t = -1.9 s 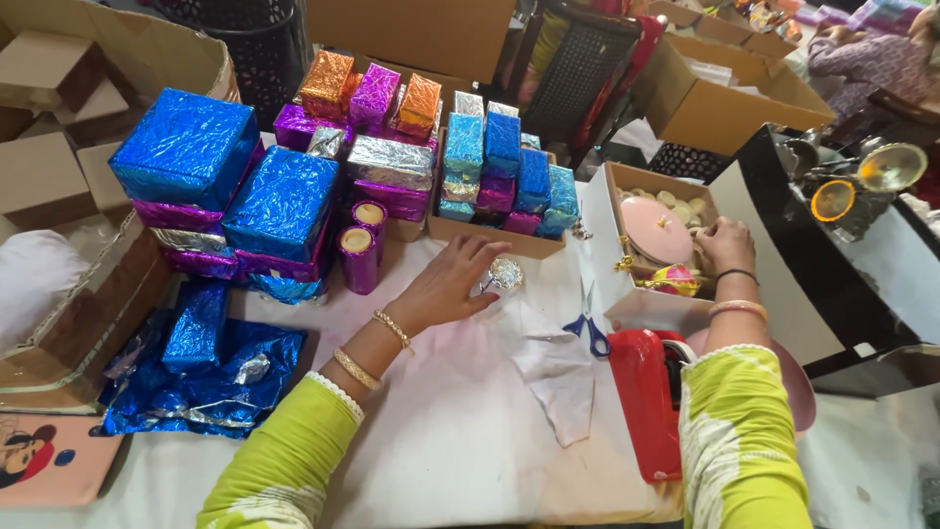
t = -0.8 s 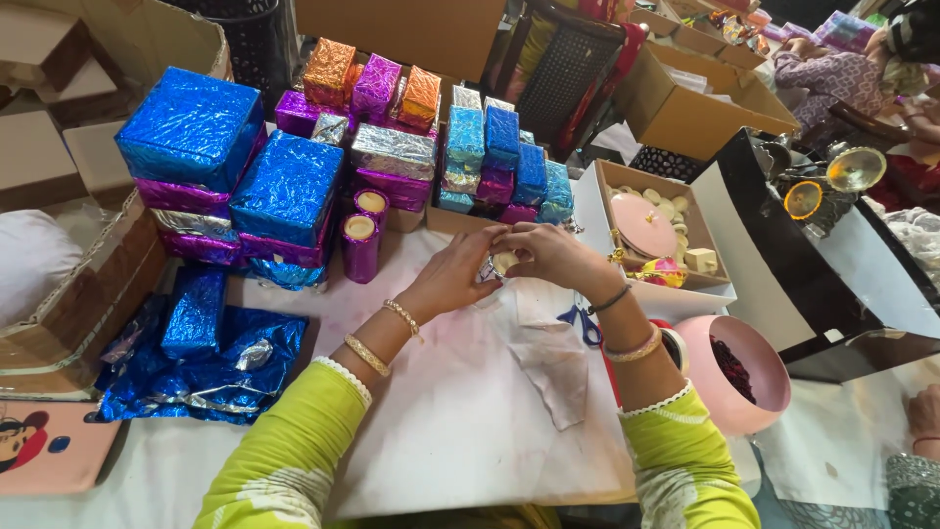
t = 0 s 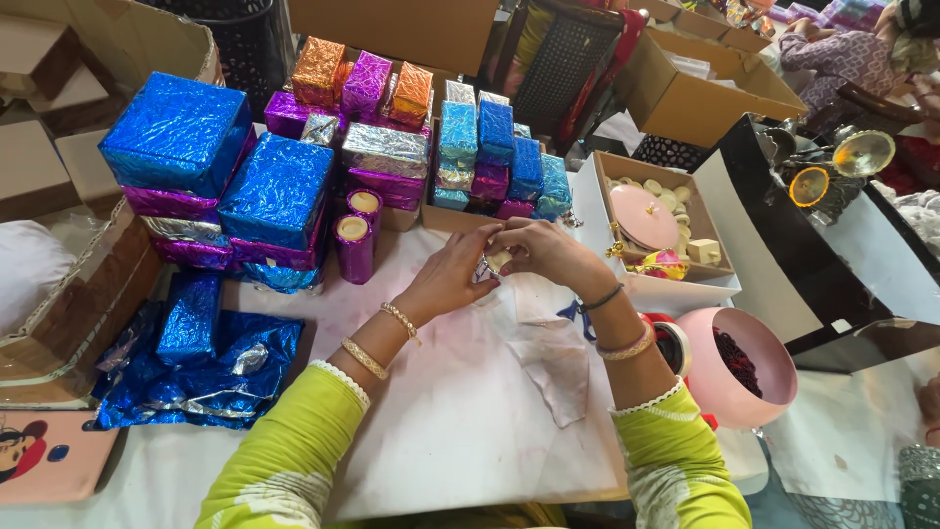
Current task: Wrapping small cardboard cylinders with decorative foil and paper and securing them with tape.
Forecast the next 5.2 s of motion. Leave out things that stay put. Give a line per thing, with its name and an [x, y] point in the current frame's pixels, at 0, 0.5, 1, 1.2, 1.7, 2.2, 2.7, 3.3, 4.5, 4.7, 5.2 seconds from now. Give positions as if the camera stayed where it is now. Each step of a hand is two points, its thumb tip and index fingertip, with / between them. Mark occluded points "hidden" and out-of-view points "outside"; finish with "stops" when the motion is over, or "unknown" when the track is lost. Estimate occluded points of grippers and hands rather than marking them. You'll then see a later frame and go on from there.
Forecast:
silver foil-wrapped cylinder: [488, 267] [489, 266] [495, 268] [489, 256] [433, 205] [424, 214] [416, 217] [407, 221] stops
small round cream cap: [499, 259] [499, 258] [501, 259] [496, 245] [441, 196] hidden hidden [415, 207] stops
left hand: [496, 284]/[499, 224] [497, 286]/[500, 225] [501, 286]/[497, 224] [496, 274]/[494, 215] [440, 217]/[430, 157] [418, 228]/[426, 175] [411, 219]/[436, 175] [491, 313]/[485, 272] [398, 439]/[354, 380] [349, 451]/[289, 402] [255, 518]/[189, 484]
right hand: [504, 270]/[490, 251] [501, 265]/[492, 251] [534, 237]/[518, 241] [525, 248]/[511, 254] [508, 263]/[505, 263] [506, 268]/[504, 268] [504, 269]/[503, 268] [505, 270]/[506, 268] [492, 265]/[490, 261] [496, 255]/[498, 253] [495, 250]/[497, 250]

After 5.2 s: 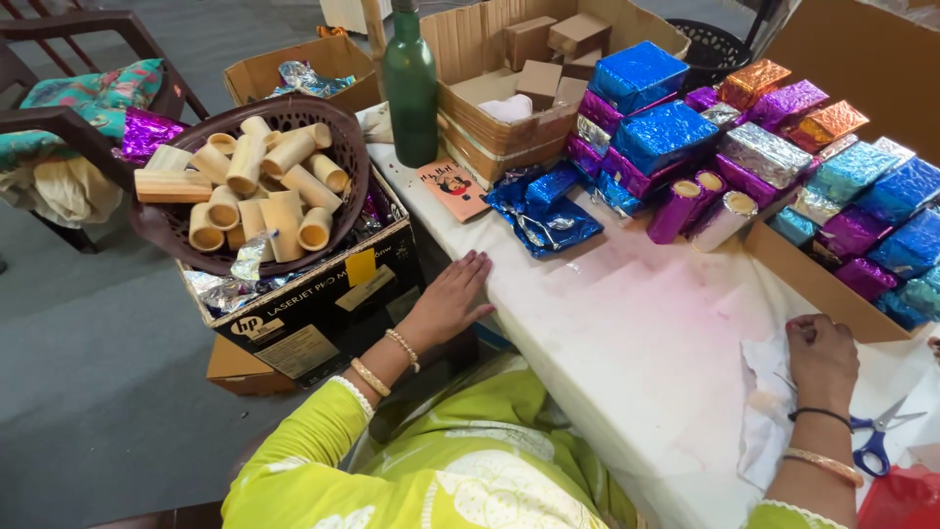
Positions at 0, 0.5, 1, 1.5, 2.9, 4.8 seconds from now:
left hand: [492, 308]/[487, 262] [350, 189]/[346, 182] [332, 185]/[310, 168] [356, 174]/[354, 169] [589, 213]/[585, 217] [347, 220]/[339, 216]
right hand: [792, 327]/[796, 330] [799, 332]/[800, 333] [800, 333]/[803, 336] [793, 333]/[796, 333] [769, 347]/[781, 334] unknown

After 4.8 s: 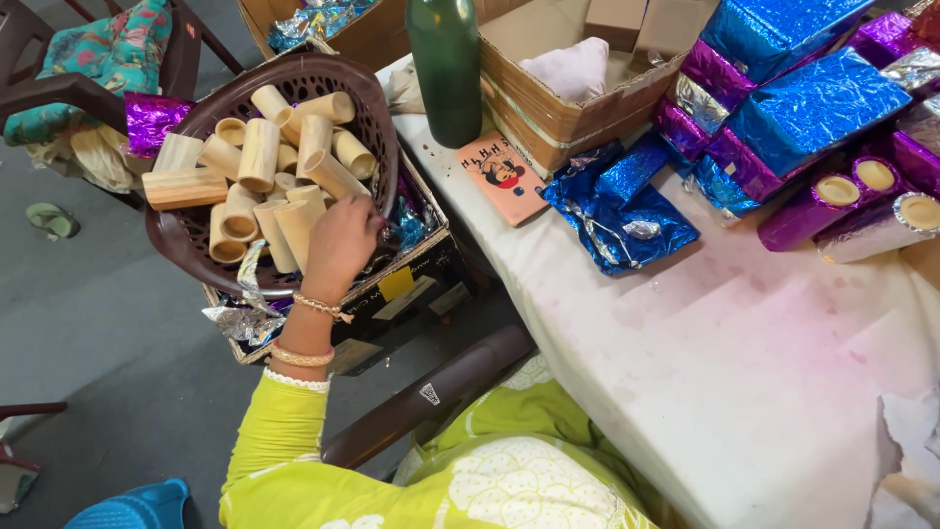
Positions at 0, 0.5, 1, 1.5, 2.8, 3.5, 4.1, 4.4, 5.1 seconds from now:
crinkled silver-gold foil sheet: hidden hidden [402, 232] [398, 237] [451, 248] [612, 215] [783, 295] [839, 360] [906, 372]
left hand: [378, 219]/[370, 215] [395, 210]/[380, 215] [402, 230]/[406, 218] [453, 263]/[463, 243] [399, 243]/[408, 212] [411, 244]/[397, 245] [495, 254]/[476, 249] [815, 360]/[840, 335] [834, 347]/[889, 333]

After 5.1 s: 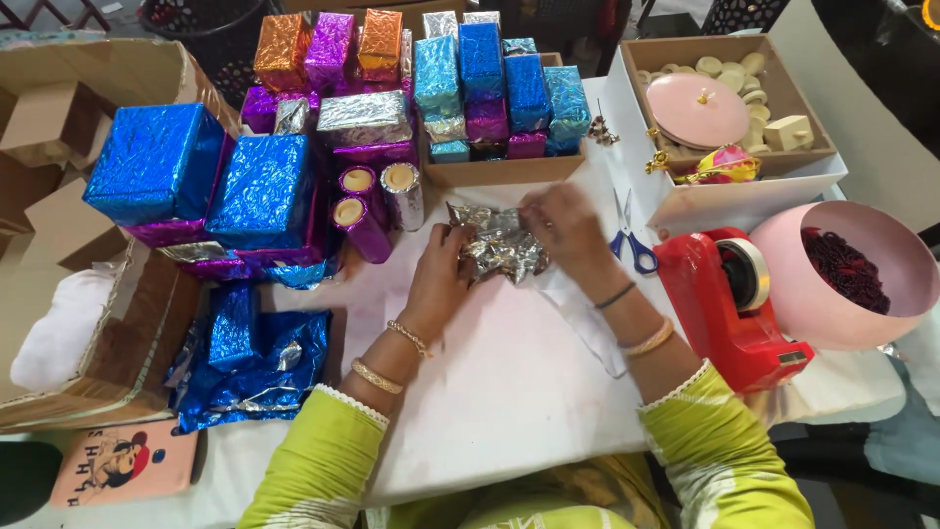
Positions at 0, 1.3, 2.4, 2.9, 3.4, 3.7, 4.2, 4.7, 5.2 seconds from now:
crinkled silver-gold foil sheet: [498, 241] [493, 226] [496, 234] [507, 273] [513, 295] [513, 275] [512, 266] [518, 274] [492, 282]
left hand: [467, 264]/[471, 230] [497, 281]/[495, 269] [498, 299]/[514, 299] [465, 323]/[473, 318] [501, 305]/[507, 283] [495, 310]/[475, 280] [464, 305]/[454, 285] [474, 287]/[468, 279] [427, 294]/[412, 293]
right hand: [537, 203]/[538, 201] [508, 261]/[505, 249] [515, 269]/[510, 261] [540, 278]/[539, 263] [520, 287]/[511, 255] [525, 258]/[515, 224] [547, 238]/[554, 218] [503, 271]/[496, 241] [501, 277]/[494, 236]

